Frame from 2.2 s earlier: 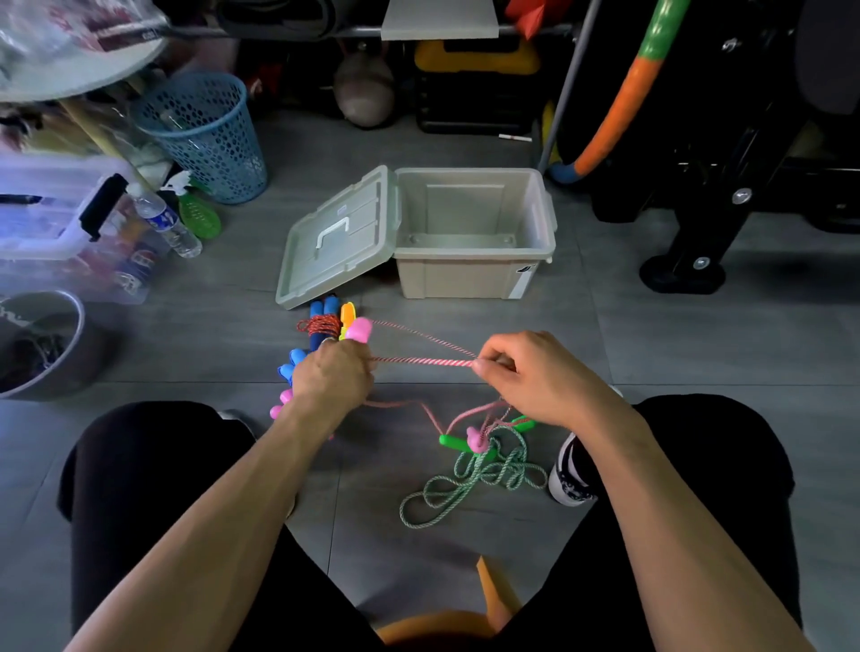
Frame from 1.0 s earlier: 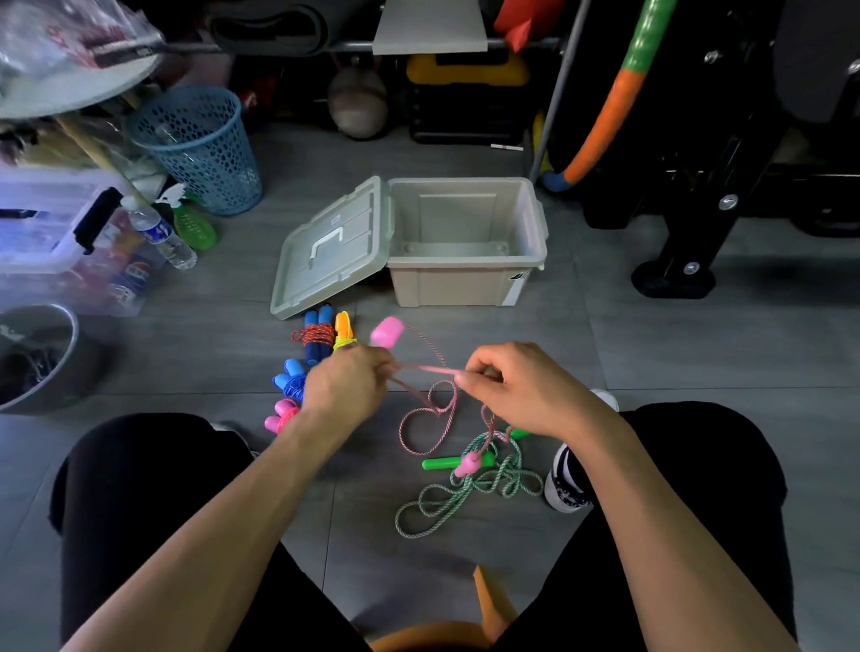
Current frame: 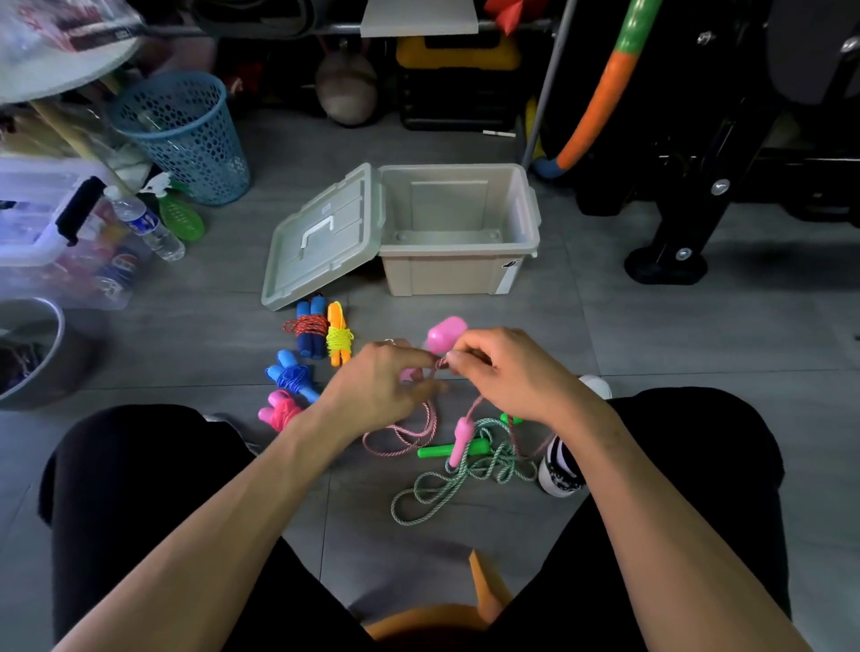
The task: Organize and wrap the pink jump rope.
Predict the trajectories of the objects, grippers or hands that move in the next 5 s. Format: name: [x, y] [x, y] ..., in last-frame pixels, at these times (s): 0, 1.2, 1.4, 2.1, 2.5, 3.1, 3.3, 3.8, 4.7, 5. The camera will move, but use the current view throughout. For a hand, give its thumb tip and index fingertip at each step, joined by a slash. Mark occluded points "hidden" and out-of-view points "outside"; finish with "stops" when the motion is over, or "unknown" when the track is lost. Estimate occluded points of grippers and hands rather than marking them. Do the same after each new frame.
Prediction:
left hand: [444, 383]/[440, 377] [432, 382]/[423, 356] [438, 359]/[439, 360] [418, 386]/[413, 359] [415, 354]/[414, 357] [454, 373]/[453, 374] [369, 364]/[375, 359] [416, 355]/[411, 358] [373, 359]/[397, 351] [401, 360]/[411, 313]
right hand: [450, 352]/[466, 374] [469, 356]/[478, 375] [461, 365]/[475, 385] [483, 360]/[472, 369] [482, 359]/[489, 386] [473, 357]/[487, 382] [487, 355]/[497, 379] [471, 370]/[473, 382] [469, 360]/[477, 352] [462, 334]/[479, 329]

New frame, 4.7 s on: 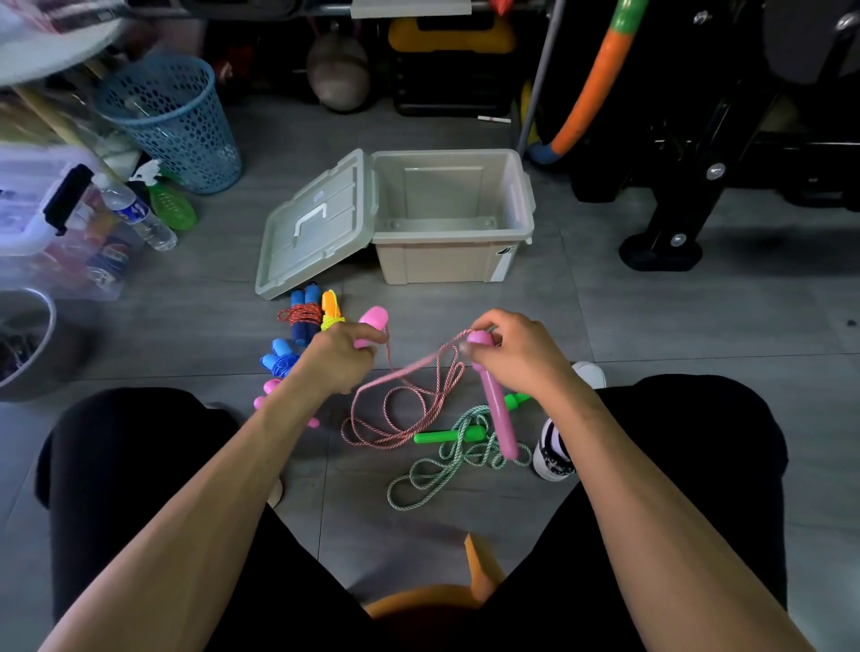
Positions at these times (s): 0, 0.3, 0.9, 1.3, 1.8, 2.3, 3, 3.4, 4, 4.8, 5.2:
pink jump rope: [427, 376] [425, 360] [415, 341] [417, 347] [418, 334] [381, 306] [342, 277] [332, 288] [412, 352] [447, 431] [435, 374]
left hand: [366, 346]/[390, 337] [394, 346]/[403, 299] [410, 343]/[416, 306] [408, 371]/[409, 313] [395, 357]/[382, 353] [387, 343]/[371, 351] [367, 285]/[356, 301] [346, 273]/[350, 301] [392, 318]/[384, 347] [422, 440]/[426, 422] [422, 384]/[412, 366]
right hand: [462, 345]/[469, 338] [455, 320]/[472, 315] [433, 269]/[437, 295] [445, 276]/[445, 315] [449, 275]/[452, 320] [472, 293]/[470, 313] [438, 300]/[431, 331] [403, 381]/[398, 377] [409, 373]/[426, 392] [440, 347]/[442, 359] [463, 313]/[467, 325]

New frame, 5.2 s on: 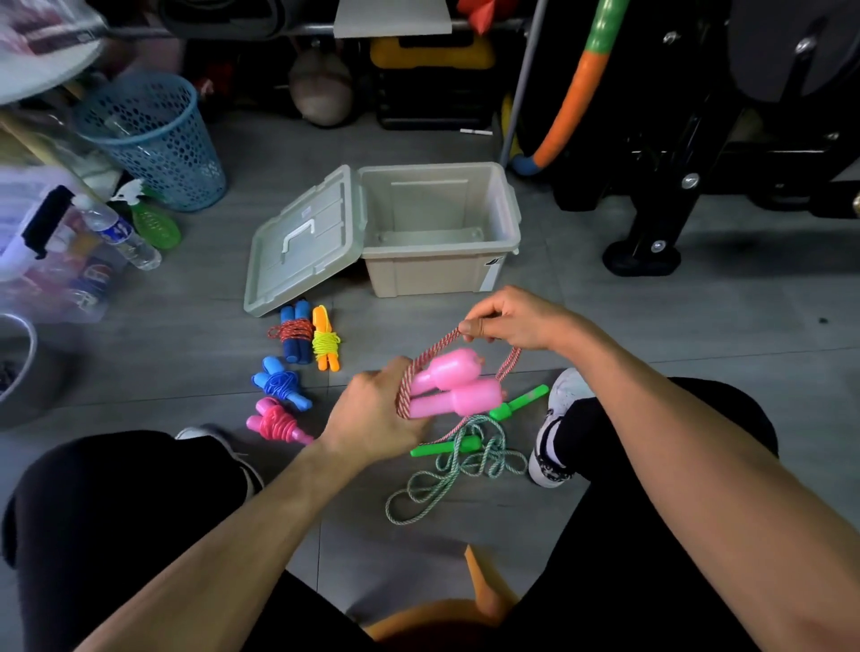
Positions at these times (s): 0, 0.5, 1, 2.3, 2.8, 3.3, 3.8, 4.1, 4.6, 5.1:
pink jump rope: [433, 390] [365, 318] [393, 375] [404, 362] [406, 397] [452, 438] [407, 364] [408, 385] [454, 444] [401, 356]
left hand: [421, 401]/[411, 383] [392, 329]/[375, 348] [375, 340]/[367, 367] [417, 372]/[393, 365] [397, 409]/[380, 393] [427, 455]/[420, 426] [420, 387]/[405, 368] [403, 396]/[386, 374] [441, 460]/[442, 426] [414, 380]/[400, 356]
right hand: [457, 328]/[462, 339] [460, 352]/[466, 371] [421, 387]/[440, 403] [460, 375]/[474, 394] [435, 419]/[466, 431] [446, 373]/[467, 368] [461, 377]/[472, 396] [439, 399]/[466, 412] [471, 370]/[482, 371] [460, 393]/[481, 414]

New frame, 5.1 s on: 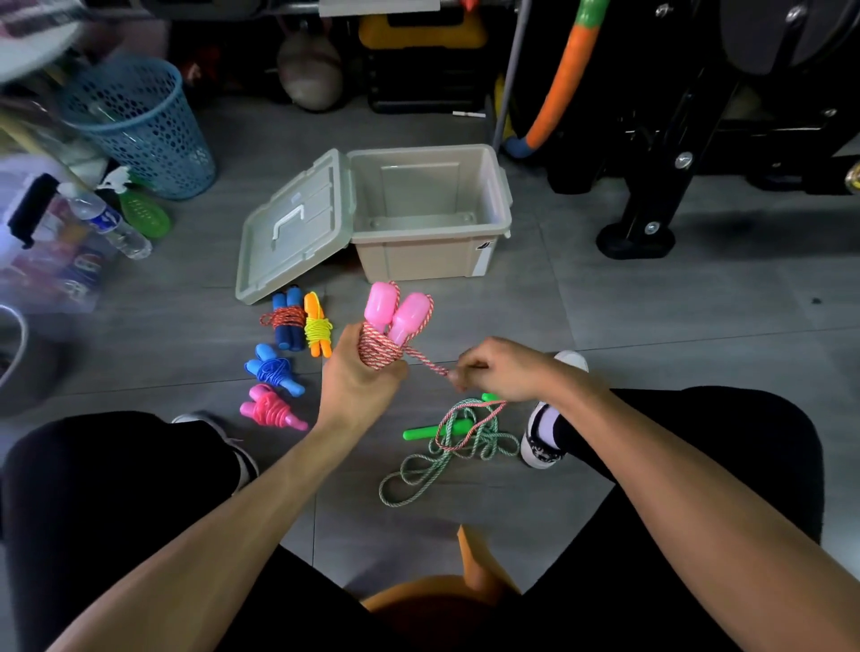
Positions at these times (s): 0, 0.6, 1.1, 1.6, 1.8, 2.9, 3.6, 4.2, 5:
pink jump rope: [386, 337] [439, 418] [392, 323] [412, 380] [435, 409] [402, 360] [399, 375] [376, 326] [393, 316]
left hand: [399, 361]/[385, 337] [428, 434]/[429, 395] [405, 359]/[383, 333] [387, 392]/[392, 355] [405, 393]/[415, 376] [370, 380]/[365, 362] [383, 385]/[383, 373] [396, 363]/[396, 373] [398, 344]/[377, 327]
right hand: [446, 374]/[466, 393] [458, 355]/[467, 362] [450, 382]/[461, 402] [434, 384]/[456, 388] [423, 383]/[442, 383] [408, 407]/[415, 407] [422, 333]/[437, 345] [420, 347]/[439, 361] [402, 309]/[409, 308]

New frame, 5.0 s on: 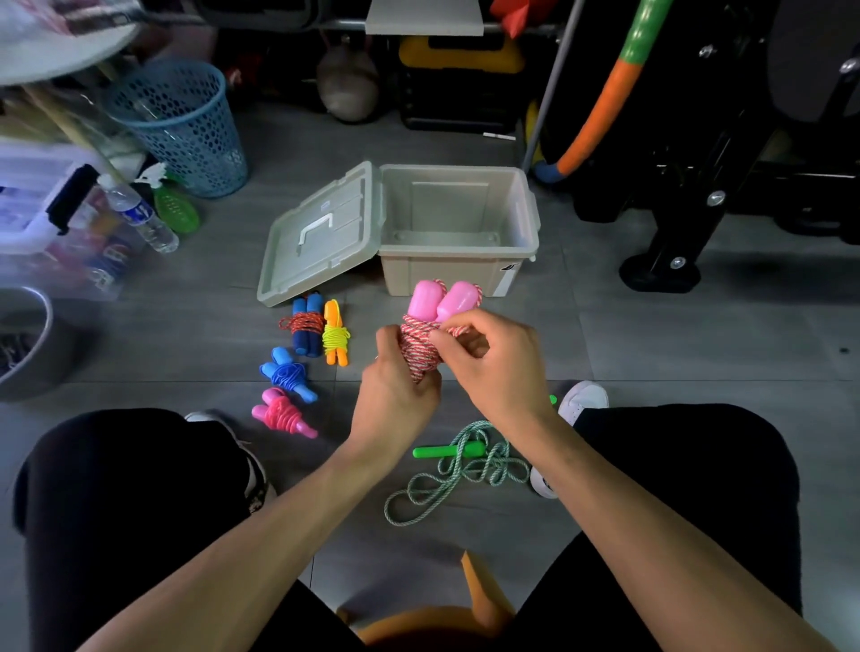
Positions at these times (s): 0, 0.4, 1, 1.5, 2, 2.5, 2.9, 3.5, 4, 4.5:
pink jump rope: [426, 336] [418, 336] [412, 331] [420, 330] [418, 325] [423, 336] [417, 336] [429, 329] [430, 353] [438, 368]
left hand: [426, 365]/[408, 345] [425, 370]/[402, 340] [419, 361]/[384, 315] [413, 375]/[391, 320] [405, 363]/[390, 309] [410, 369]/[403, 317] [407, 367]/[401, 313] [444, 362]/[421, 296] [437, 336]/[442, 311] [427, 355]/[440, 342]
right hand: [437, 331]/[443, 330] [438, 319]/[430, 310] [427, 329]/[433, 307] [452, 322]/[456, 334] [440, 336]/[446, 337] [444, 345]/[451, 336] [429, 336]/[444, 338] [455, 322]/[451, 278] [437, 339]/[432, 292] [429, 367]/[437, 321]

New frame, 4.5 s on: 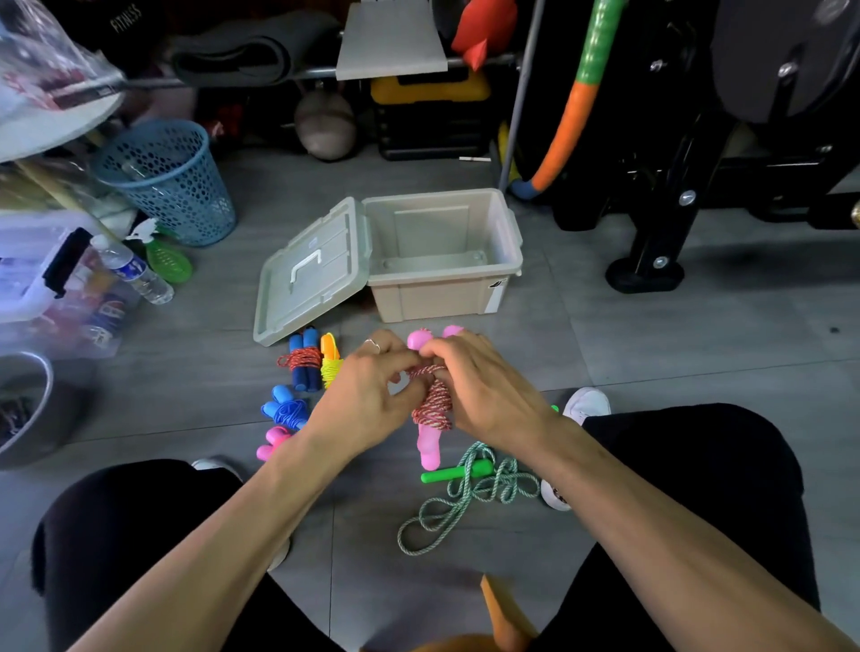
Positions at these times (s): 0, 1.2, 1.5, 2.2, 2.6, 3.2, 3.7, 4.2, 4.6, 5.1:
pink jump rope: [431, 393] [432, 368] [433, 372] [429, 381] [421, 374] [423, 371] [420, 374] [412, 364] [401, 360] [403, 371]
left hand: [420, 381]/[431, 367] [418, 360]/[426, 352] [423, 378]/[426, 366] [408, 386]/[408, 381] [399, 372]/[410, 356] [390, 373]/[397, 361] [393, 378]/[376, 364] [397, 368]/[382, 359] [399, 366]/[401, 353] [391, 333]/[378, 332]
right hand: [423, 393]/[425, 348] [432, 363]/[446, 370] [429, 370]/[451, 371] [427, 382]/[439, 377] [416, 365]/[422, 366] [419, 365]/[423, 361] [419, 363]/[418, 353] [408, 387]/[415, 358] [416, 366]/[420, 361] [419, 357]/[419, 350]

